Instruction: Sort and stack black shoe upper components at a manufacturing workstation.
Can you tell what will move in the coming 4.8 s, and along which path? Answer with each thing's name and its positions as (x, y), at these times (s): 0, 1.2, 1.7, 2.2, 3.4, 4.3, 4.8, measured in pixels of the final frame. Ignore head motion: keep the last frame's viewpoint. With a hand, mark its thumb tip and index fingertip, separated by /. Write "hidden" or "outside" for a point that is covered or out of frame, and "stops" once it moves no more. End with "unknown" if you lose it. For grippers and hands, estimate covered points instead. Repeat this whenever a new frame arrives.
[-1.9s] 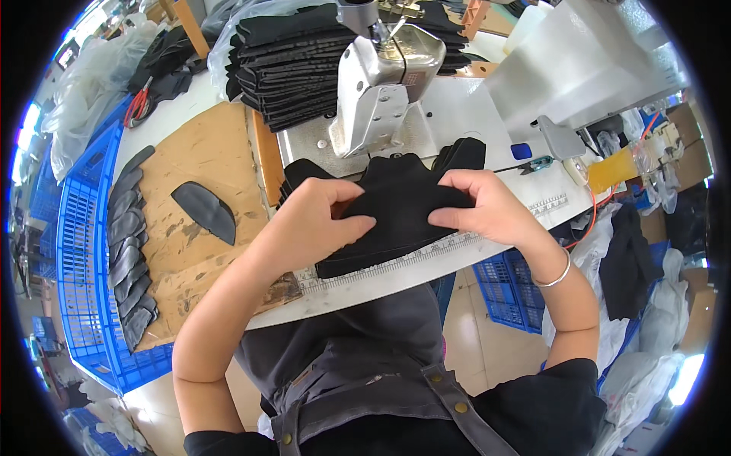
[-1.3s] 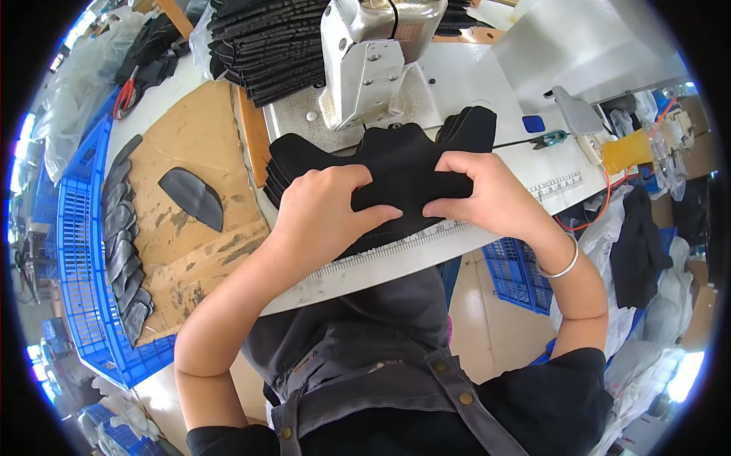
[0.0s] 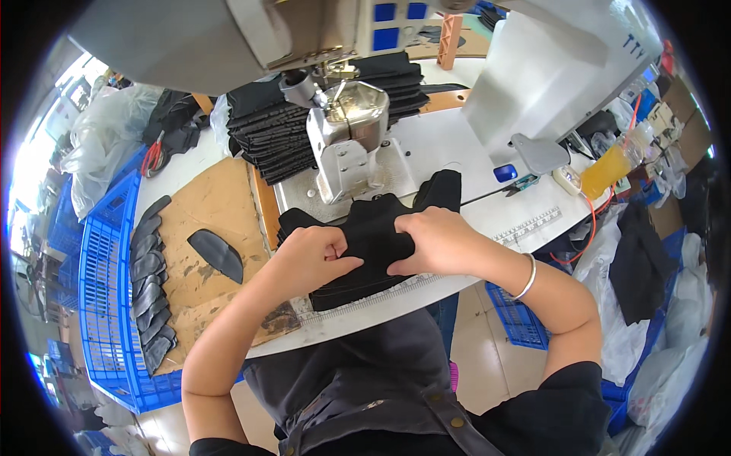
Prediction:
black curved shoe reinforcement piece: (375, 253) (378, 254) (376, 256) (395, 246) (381, 257) (371, 267) (371, 267)
left hand: (356, 264)/(331, 260) (357, 268)/(335, 261) (356, 275)/(338, 265) (404, 294)/(385, 233) (407, 303)/(410, 248) (329, 262)/(338, 221) (182, 98)/(183, 87)
right hand: (395, 273)/(409, 240) (403, 269)/(413, 233) (410, 266)/(418, 236) (394, 260)/(408, 227) (413, 272)/(408, 226) (409, 250)/(423, 227) (428, 249)/(420, 217)

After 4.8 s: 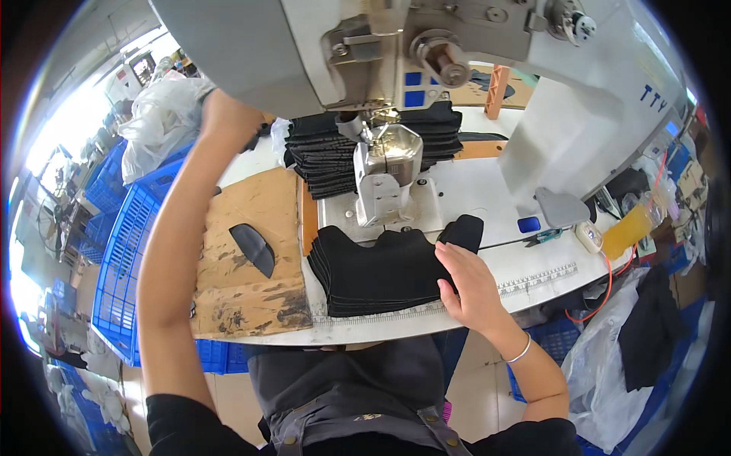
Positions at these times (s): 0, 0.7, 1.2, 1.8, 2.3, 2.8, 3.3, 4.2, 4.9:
black curved shoe reinforcement piece: (254, 249) (254, 249) (245, 238) (355, 270) (405, 249) (409, 277) (409, 279) (404, 282) (418, 278)
left hand: (254, 105)/(256, 95) (261, 210)/(261, 201) (269, 263)/(270, 252) (334, 271)/(330, 262) (379, 256)/(369, 251) (394, 293)/(369, 279) (393, 293)/(372, 274) (378, 287)/(363, 277) (409, 334)/(411, 281)
right hand: (444, 282)/(441, 251) (458, 282)/(447, 261) (405, 295)/(387, 275) (387, 283)/(389, 266) (434, 251)/(439, 236) (422, 293)/(430, 278) (422, 294)/(430, 275) (423, 299)/(437, 272) (421, 296)/(438, 271)

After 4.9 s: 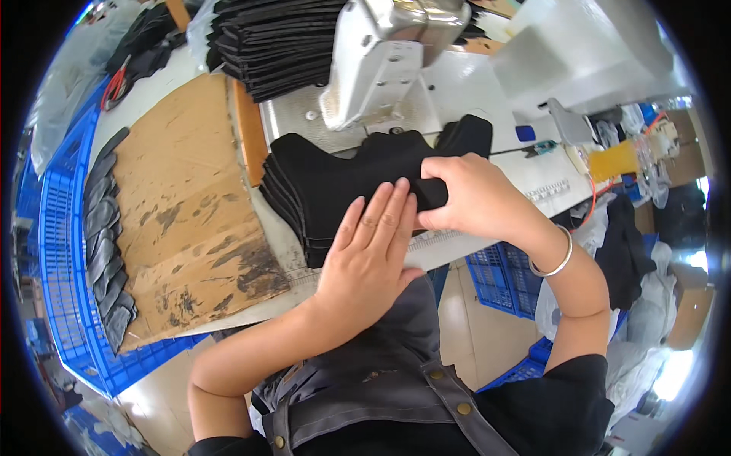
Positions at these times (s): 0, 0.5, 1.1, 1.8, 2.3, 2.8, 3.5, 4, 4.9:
black curved shoe reinforcement piece: (415, 196) (409, 204) (406, 202) (376, 212) (376, 212) (376, 212) (376, 212) (376, 212) hidden
black curved shoe reinforcement piece: hidden hidden hidden hidden hidden hidden (99, 262) (99, 262) (121, 244)
row of overlapping dark gray pieces: (105, 239) (105, 239) (105, 239) (105, 239) (105, 239) (105, 239) (105, 239) (106, 248) (123, 229)
left hand: (414, 270)/(412, 203) (409, 264)/(420, 206) (413, 259)/(421, 205) (75, 196)/(69, 140) outside (290, 5)/outside (143, 319)/(132, 304) (117, 304)/(111, 304) (161, 266)/(141, 255)
right hand: (421, 220)/(435, 185) (451, 196)/(470, 198) (445, 229)/(438, 181) (453, 206)/(445, 187) (440, 195)/(434, 178) (450, 188)/(436, 177) (269, 282)/(237, 281) (238, 291)/(208, 286) (156, 205)/(153, 189)

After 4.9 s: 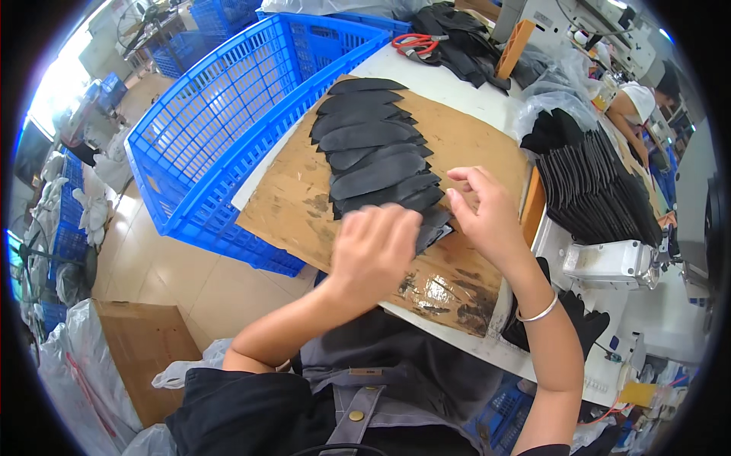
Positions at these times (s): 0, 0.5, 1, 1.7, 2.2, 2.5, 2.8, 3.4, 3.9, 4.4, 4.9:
black curved shoe reinforcement piece: (378, 174) (364, 171) (422, 139) (535, 288) (568, 329) (561, 331) (554, 336) (547, 334) (539, 303) (542, 310) (554, 315)
left hand: (404, 232)/(409, 212) (338, 207)/(324, 182) (343, 190)/(335, 168) (524, 297)/(519, 281) (562, 337)/(554, 319) (554, 337)/(549, 317) (544, 343)/(544, 316) (538, 346)/(537, 316) (535, 327)/(530, 293) (539, 328)/(532, 296) (546, 331)/(540, 302)
right hand: (449, 196)/(452, 181) (357, 187)/(356, 179) (446, 128)/(441, 129) (564, 295)/(578, 279) (593, 345)/(576, 328) (568, 349)/(570, 323) (553, 354)/(563, 328) (544, 353)/(559, 329) (537, 326)/(553, 303) (541, 331)/(551, 310) (547, 335)/(557, 315)

